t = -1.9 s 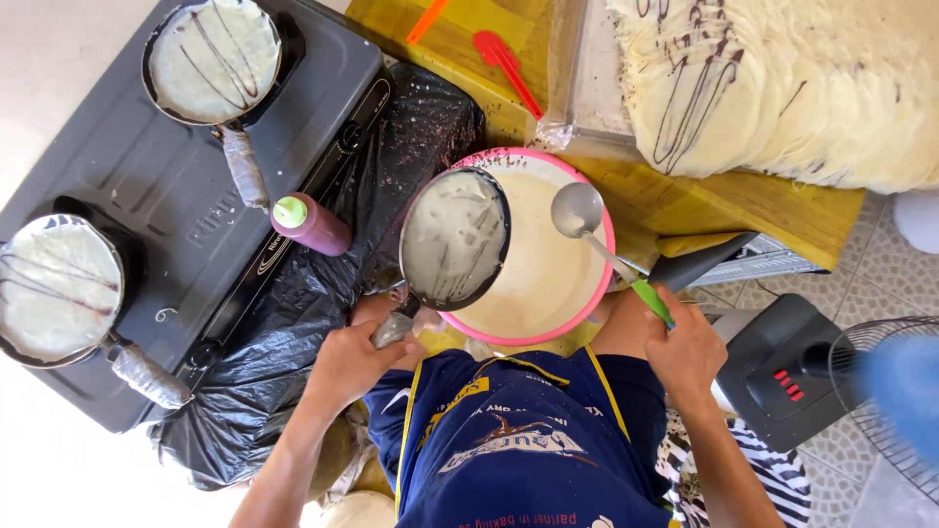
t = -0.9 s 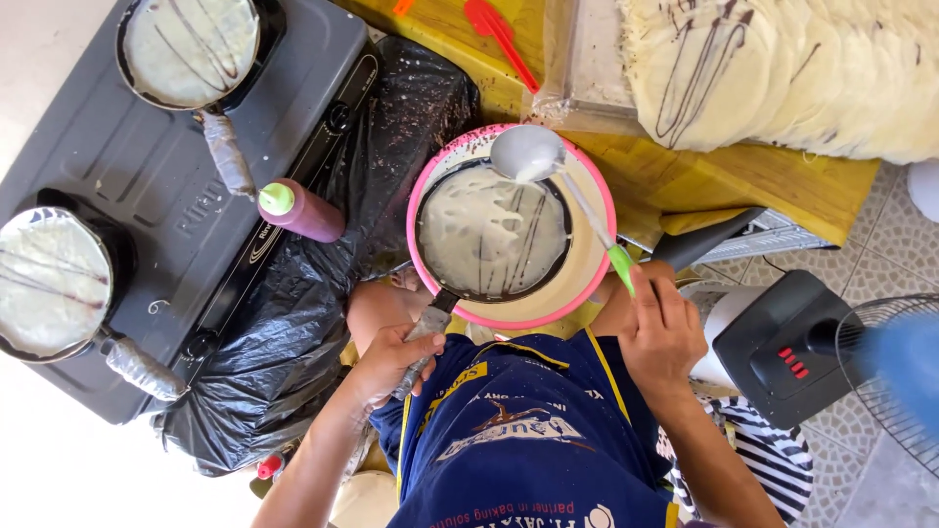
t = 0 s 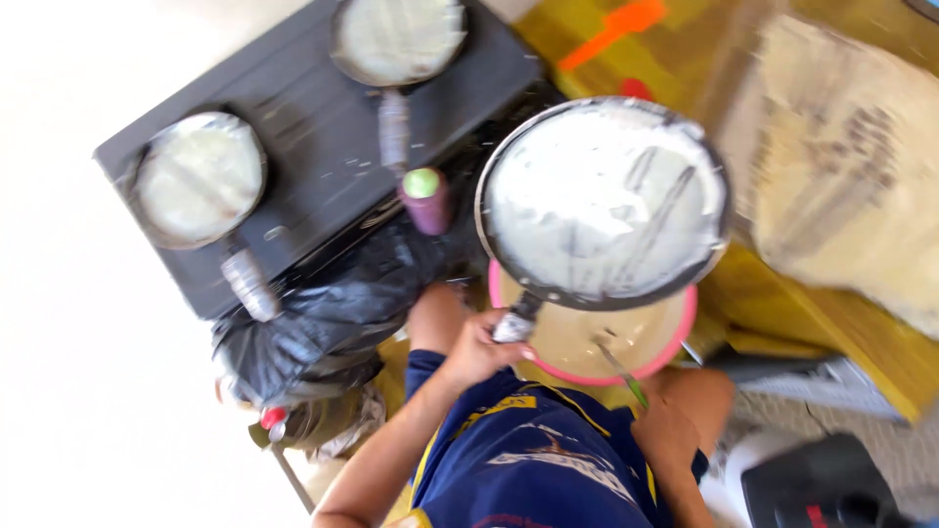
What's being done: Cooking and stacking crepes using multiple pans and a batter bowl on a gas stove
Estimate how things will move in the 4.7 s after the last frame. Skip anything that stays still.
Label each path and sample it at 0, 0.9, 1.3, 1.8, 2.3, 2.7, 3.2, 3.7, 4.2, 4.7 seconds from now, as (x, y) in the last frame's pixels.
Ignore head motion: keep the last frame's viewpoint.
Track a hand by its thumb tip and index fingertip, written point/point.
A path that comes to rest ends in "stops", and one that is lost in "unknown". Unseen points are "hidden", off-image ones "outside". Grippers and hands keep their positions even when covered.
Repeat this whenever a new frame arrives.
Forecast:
small black crepe pan with wrapped handle: (603, 204) (166, 210) (238, 151) (242, 171) stops
small black crepe pan with wrapped handle: (198, 179) (215, 96) (524, 123) outside (937, 72) (613, 113) (332, 256) (501, 264) (589, 287) (435, 240)
metal ladle with green handle: (622, 371) (638, 388) (645, 396) stops
purple squeeze bottle with green cap: (425, 199) (425, 199) (425, 199) (425, 199) (425, 199) (425, 199) (446, 193) (620, 313) (678, 316) (586, 236)
left hand: (532, 356)/(525, 339) (227, 287)/(241, 304) (277, 225)/(289, 243) unknown
right hand: (642, 411)/(647, 402) (267, 186)/(256, 197) (592, 248)/(584, 287) (851, 253)/(873, 243) (929, 186)/outside (670, 252)/(629, 259) (437, 213)/(462, 159) (587, 322)/(610, 275) (640, 330)/(675, 301) (567, 254)/(587, 203)

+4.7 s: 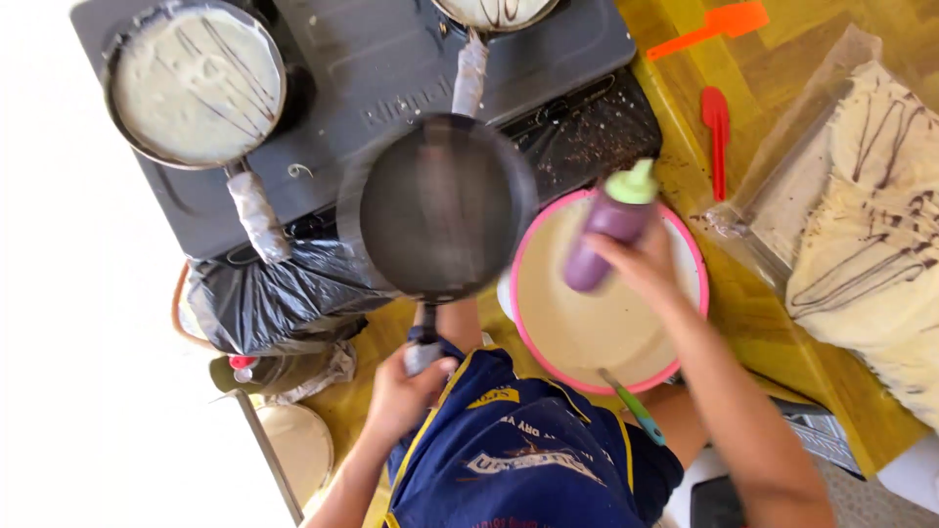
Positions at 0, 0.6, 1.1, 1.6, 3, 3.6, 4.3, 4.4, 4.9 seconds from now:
small black crepe pan with wrapped handle: (440, 207) (476, 232) (608, 254) (628, 246) (686, 289) (698, 287) (679, 276) (654, 269) (621, 237)
metal ladle with green handle: (631, 403) (662, 367) (688, 336) (695, 320) (722, 299) (725, 294) (658, 364) (657, 366) hidden
purple squeeze bottle with green cap: (610, 227) (491, 151) stops
left hand: (448, 364)/(436, 367) (458, 378)/(453, 377) (527, 325)/(492, 334) (555, 293)/(532, 308) (614, 325)/(589, 340) (598, 348)/(575, 358) (561, 306)/(534, 304) (546, 295)/(527, 304) (526, 305)/(504, 301)
right hand: (588, 245)/(618, 193) (592, 347)/(607, 329) (722, 372)/(721, 374) (758, 400)/(753, 368) (750, 389)/(766, 358) (751, 381)/(771, 357) (692, 403)/(682, 384) (685, 399)/(693, 400) (627, 332)/(637, 315)

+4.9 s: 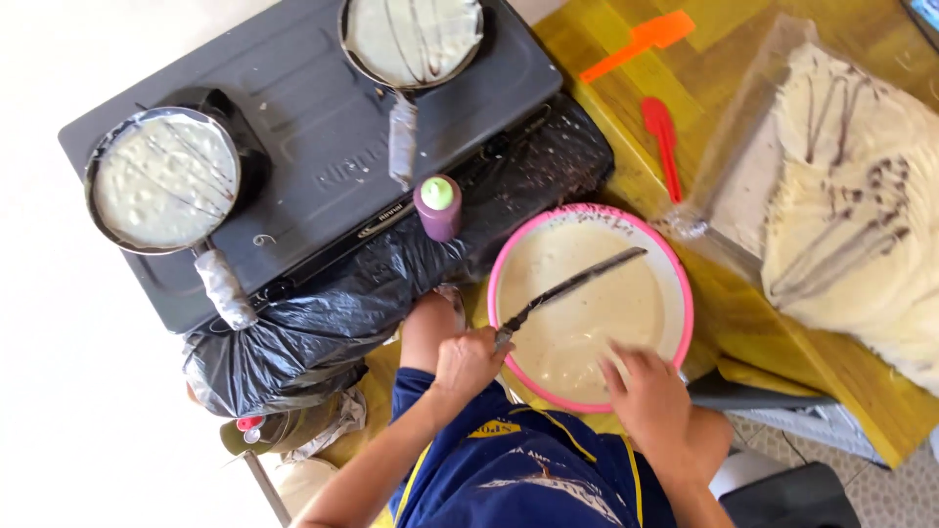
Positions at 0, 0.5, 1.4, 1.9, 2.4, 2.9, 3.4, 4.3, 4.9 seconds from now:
small black crepe pan with wrapped handle: (584, 276) (579, 261) (414, 37) (429, 57) stops
small black crepe pan with wrapped handle: (412, 32) (400, 31) (733, 202) (859, 152) (872, 125) (619, 103) (254, 288) (632, 340) (379, 243)
purple squeeze bottle with green cap: (439, 207) (439, 207) (439, 207) (439, 207) (439, 207) (439, 207) (441, 230) (698, 395) (557, 242)
left hand: (508, 350)/(488, 348) (521, 361)/(514, 376) (375, 122)/(402, 155) unknown
right hand: (603, 367)/(612, 349) (389, 132)/(412, 144) (752, 339)/(743, 341) (854, 273)/(897, 241) (897, 225)/(927, 192) (652, 273)/(621, 288) (415, 263)/(458, 209) (676, 417)/(700, 386) (536, 268)/(563, 224)

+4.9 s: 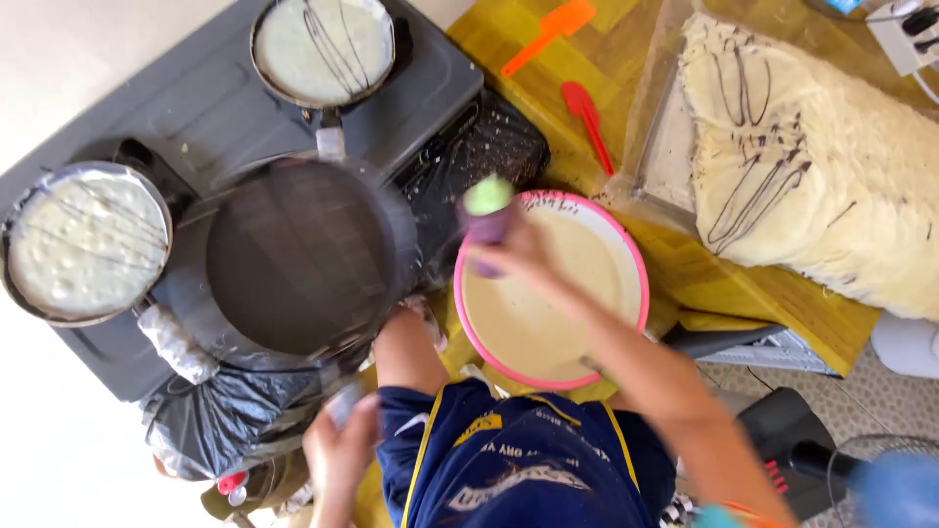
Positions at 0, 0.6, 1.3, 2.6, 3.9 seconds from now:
small black crepe pan with wrapped handle: (305, 258) (459, 288) (537, 261) (577, 234) (564, 269)
metal ladle with green handle: (591, 364) (589, 361) (662, 310) (619, 294) (622, 328)
purple squeeze bottle with green cap: (487, 224) (395, 209) stops
left hand: (368, 400)/(366, 415) (437, 400)/(419, 417) (479, 328)/(446, 335) (537, 323)/(535, 350) (485, 345)/(460, 348)
right hand: (471, 253)/(489, 206) (598, 365)/(598, 365) (726, 349)/(718, 330) (675, 360)/(672, 328) (654, 369)/(659, 360)

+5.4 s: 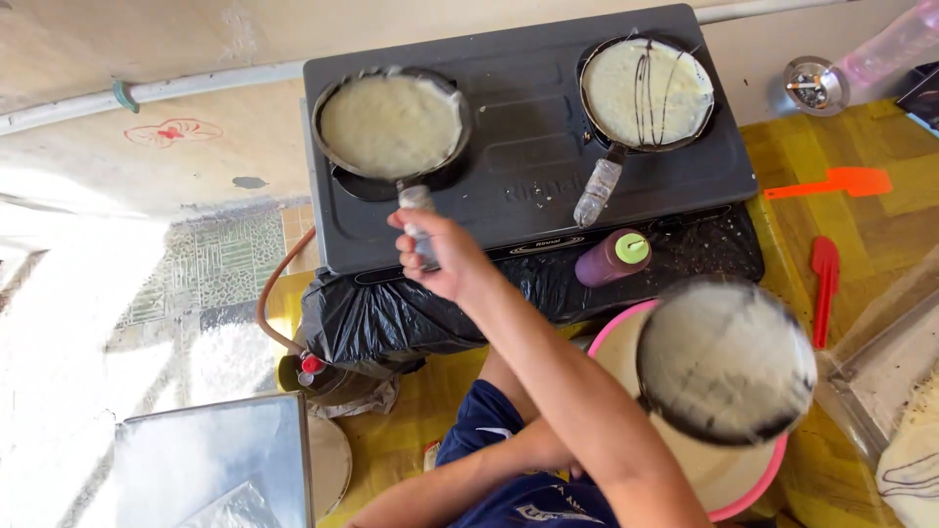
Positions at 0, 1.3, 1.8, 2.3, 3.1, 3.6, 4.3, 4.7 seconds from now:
small black crepe pan with wrapped handle: (390, 126) outside outside (659, 245) (628, 301) (716, 415) (599, 326) (476, 279)
small black crepe pan with wrapped handle: (725, 362) (450, 173) stops
purple squeeze bottle with green cap: (612, 257) (612, 257) (612, 257) (667, 293) (768, 359) outside (738, 359) (594, 259)
right hand: (406, 209)/(398, 221) outside outside (701, 392)/(651, 364) (804, 329)/(780, 319) (724, 523)/(759, 482) (711, 368)/(752, 339) (565, 301)/(632, 269)

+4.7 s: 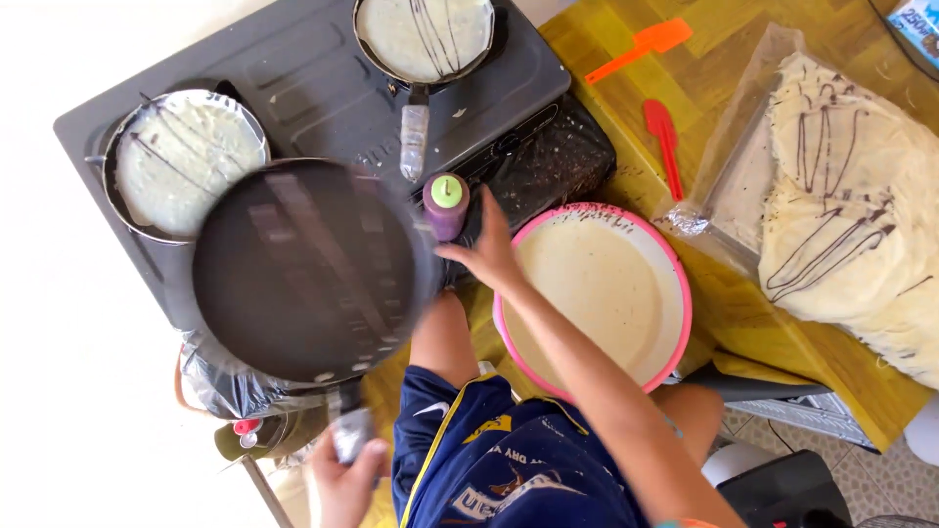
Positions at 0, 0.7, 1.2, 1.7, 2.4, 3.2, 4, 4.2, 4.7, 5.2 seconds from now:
small black crepe pan with wrapped handle: (311, 271) (589, 273) (599, 253) (580, 228) (653, 262) (655, 280) (615, 277) (624, 296) (599, 268) (566, 142)
small black crepe pan with wrapped handle: (424, 31) (424, 31) (424, 31) (424, 31) (424, 31) (424, 31) (424, 31) (424, 31) (424, 31) outside
metal ladle with green handle: (675, 373) (696, 327) (693, 310) (700, 255) (694, 290) (717, 289) (642, 372) (637, 390) (628, 386) (628, 386)
left hand: (377, 449)/(363, 430) (531, 345)/(497, 346) (551, 311)/(529, 327) (536, 293)/(524, 319) (598, 318)/(584, 343) (589, 356)/(571, 368) (541, 322)/(518, 318) (531, 334)/(515, 337) (538, 357)/(514, 357) (515, 236)/(506, 264)
right hand: (436, 249)/(485, 190) (728, 361)/(728, 354) (758, 384)/(756, 349) (757, 332)/(759, 296) (753, 373)/(759, 334) (751, 378)/(771, 346) (675, 406)/(672, 398) (649, 411)/(642, 393) (441, 148)/(468, 166) (496, 56)/(504, 60)

